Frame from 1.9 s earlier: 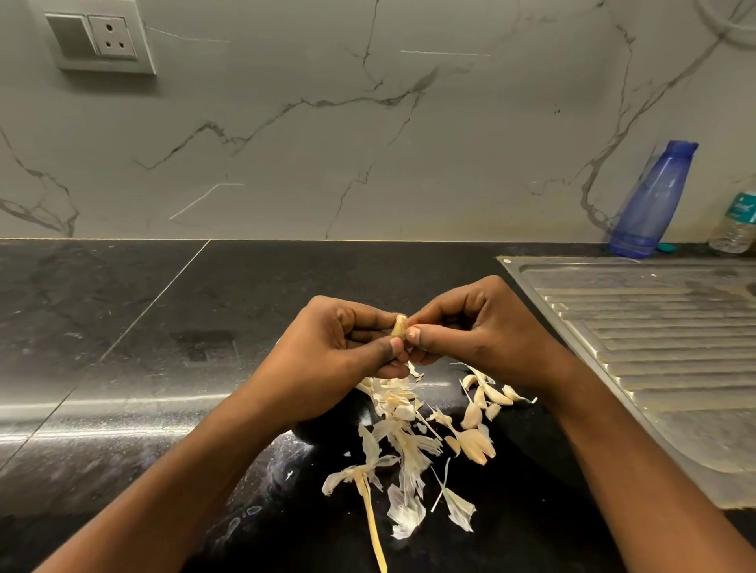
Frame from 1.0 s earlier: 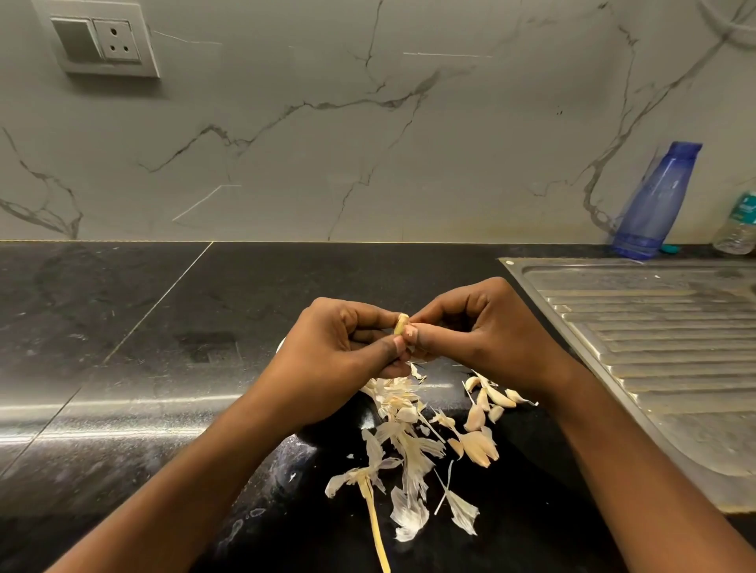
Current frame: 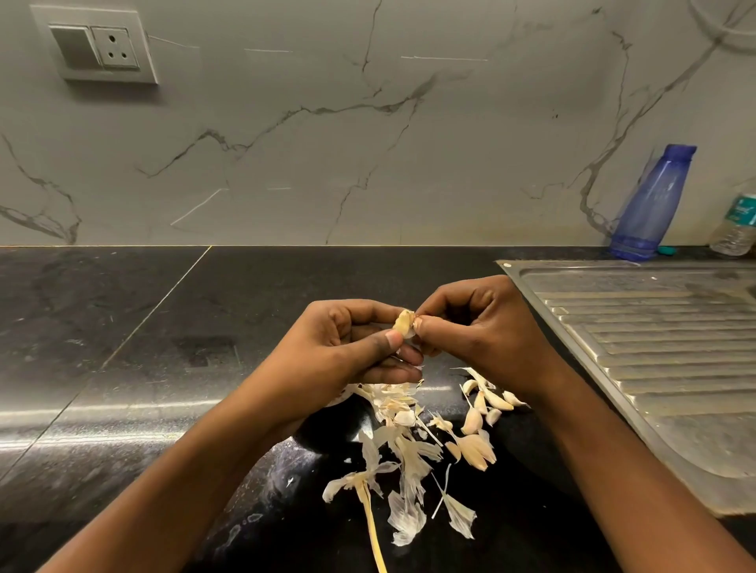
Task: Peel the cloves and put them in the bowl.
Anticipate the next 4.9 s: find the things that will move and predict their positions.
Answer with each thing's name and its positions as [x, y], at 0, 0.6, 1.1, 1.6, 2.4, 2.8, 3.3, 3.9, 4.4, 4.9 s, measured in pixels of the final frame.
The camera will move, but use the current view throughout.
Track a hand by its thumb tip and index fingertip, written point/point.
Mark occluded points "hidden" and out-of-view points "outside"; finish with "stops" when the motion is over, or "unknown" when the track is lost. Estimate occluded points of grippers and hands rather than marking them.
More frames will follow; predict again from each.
garlic clove: [404, 323] [402, 327] [403, 317] [406, 331] [405, 349] [404, 354] [406, 333] [413, 329] [409, 321] [396, 317]
left hand: [394, 340]/[413, 327] [404, 345]/[407, 325] [400, 341]/[404, 320] [407, 357]/[408, 332] [406, 364]/[409, 345] [399, 364]/[408, 349] [394, 350]/[402, 327] [403, 346]/[416, 326] [395, 339]/[412, 327] [382, 327]/[401, 323]
right hand: [415, 321]/[416, 326] [415, 328]/[413, 333] [434, 341]/[434, 343] [434, 331]/[423, 331] [429, 344]/[419, 347] [426, 349]/[415, 362] [427, 322]/[414, 340] [432, 313]/[421, 337] [426, 316]/[415, 338] [427, 335]/[420, 364]

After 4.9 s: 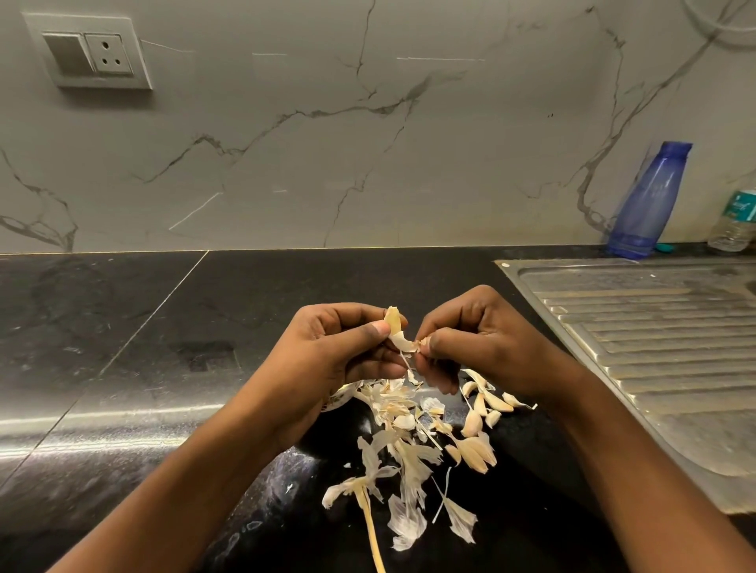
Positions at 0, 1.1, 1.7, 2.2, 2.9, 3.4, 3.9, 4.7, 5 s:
garlic clove: [393, 320] [394, 318] [396, 326] [398, 319] [394, 321] [397, 338] [394, 308] [393, 315] [380, 305]
left hand: [379, 331]/[399, 326] [378, 330]/[396, 317] [381, 326]/[388, 313] [378, 322]/[388, 309] [377, 327]/[383, 314] [380, 340]/[390, 328] [371, 315]/[388, 301] [383, 328]/[393, 308] [373, 319]/[385, 304]
right hand: [425, 338]/[418, 367] [440, 312]/[412, 328] [417, 333]/[407, 331] [420, 314]/[411, 325] [414, 322]/[406, 321] [410, 330]/[407, 336] [424, 308]/[415, 318] [411, 318]/[408, 326] [432, 310]/[435, 332]

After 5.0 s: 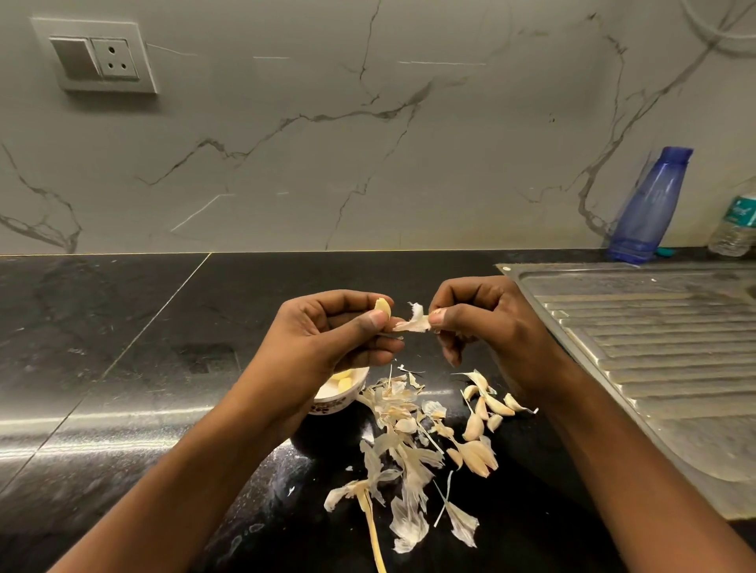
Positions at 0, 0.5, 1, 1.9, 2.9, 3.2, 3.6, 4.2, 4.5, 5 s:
garlic clove: [383, 308] [377, 310] [334, 346] hidden hidden hidden hidden hidden hidden hidden
garlic clove: [469, 392] hidden hidden [467, 394] [411, 337] [407, 333] [401, 338] [401, 321] [413, 312] [407, 323]
left hand: [375, 323]/[388, 307] [367, 324]/[376, 309] [332, 349]/[332, 340] [425, 378]/[432, 369] [401, 347]/[406, 341] [396, 343]/[400, 339] [389, 346]/[398, 349] [385, 338]/[392, 341] [395, 351]/[397, 350] [402, 340]/[400, 338]
right hand: [435, 314]/[437, 335] [404, 381]/[410, 396] [409, 360]/[417, 377] [460, 393]/[457, 389] [427, 347]/[415, 327] [421, 345]/[412, 322] [416, 348]/[407, 327] [420, 326]/[408, 307] [429, 317]/[411, 294] [426, 323]/[409, 310]

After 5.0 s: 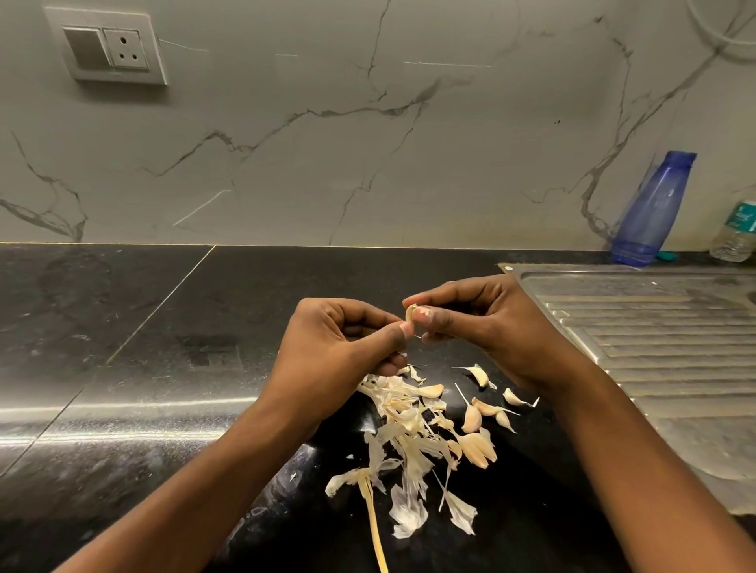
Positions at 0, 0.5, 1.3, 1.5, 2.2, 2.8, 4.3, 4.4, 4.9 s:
left hand: [405, 331]/[403, 330] [396, 334]/[398, 327] [391, 334]/[397, 326] [392, 331]/[399, 321] [404, 346]/[400, 327] [396, 337]/[407, 328] [392, 337]/[401, 326] [390, 336]/[399, 325] [404, 340]/[404, 326]
right hand: [429, 315]/[413, 302] [418, 322]/[408, 316] [412, 320]/[407, 315] [415, 315]/[410, 312] [414, 320]/[408, 317] [433, 332]/[426, 326] [422, 317]/[415, 315] stops

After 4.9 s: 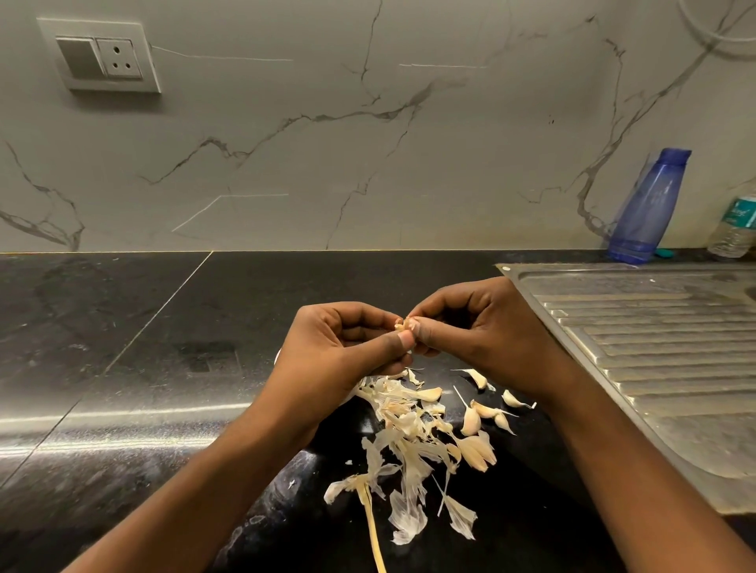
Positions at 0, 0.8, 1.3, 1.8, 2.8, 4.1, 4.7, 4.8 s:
left hand: [401, 344]/[401, 330] [387, 328]/[397, 326] [391, 338]/[394, 333] [387, 328]/[398, 316] [391, 335]/[397, 321] [384, 321]/[389, 302] [391, 334]/[398, 312] [392, 333]/[396, 312]
right hand: [416, 324]/[410, 321] [417, 329]/[413, 321] [412, 331]/[407, 328] [416, 320]/[412, 318] [414, 326]/[410, 324] [427, 329]/[425, 335] [421, 327]/[412, 320] [423, 325]/[415, 320]

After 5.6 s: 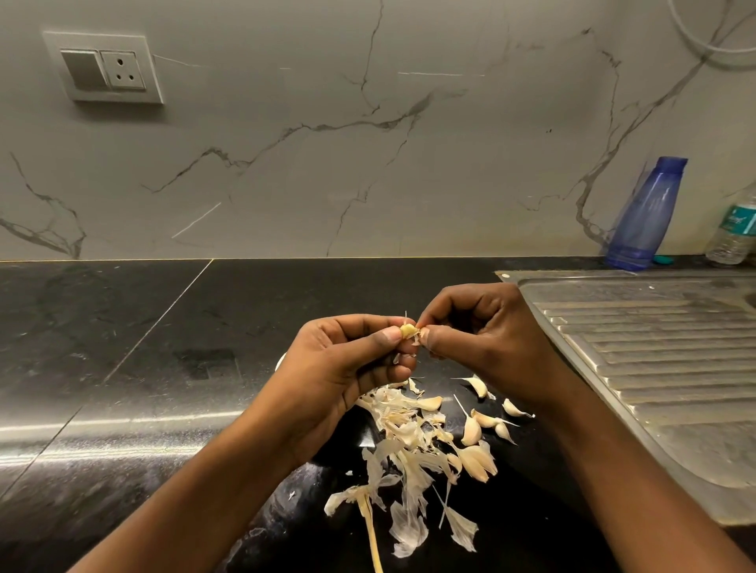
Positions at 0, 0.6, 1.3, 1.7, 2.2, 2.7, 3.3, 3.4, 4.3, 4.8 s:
garlic clove: [409, 331] [407, 338] [413, 335] [414, 341] [399, 337] [403, 339] [392, 332] [380, 336] hidden hidden
garlic clove: [430, 403] [430, 403] [430, 403] [430, 403] [430, 403] [430, 403] [430, 403] [430, 403] [428, 405] [427, 372]
left hand: [391, 340]/[409, 330] [395, 351]/[404, 329] [394, 342]/[403, 330] [402, 344]/[408, 333] [390, 343]/[390, 330] [396, 352]/[392, 326] [373, 319]/[369, 320] [342, 293]/[348, 305] [375, 322]/[380, 330] [397, 361]/[401, 343]
right hand: [421, 333]/[420, 336] [421, 332]/[417, 339] [428, 328]/[427, 335] [423, 337]/[421, 340] [440, 323]/[439, 328] [432, 340]/[436, 356] [408, 341]/[398, 323] [393, 345]/[387, 331] [428, 406]/[420, 393] [431, 382]/[431, 371]

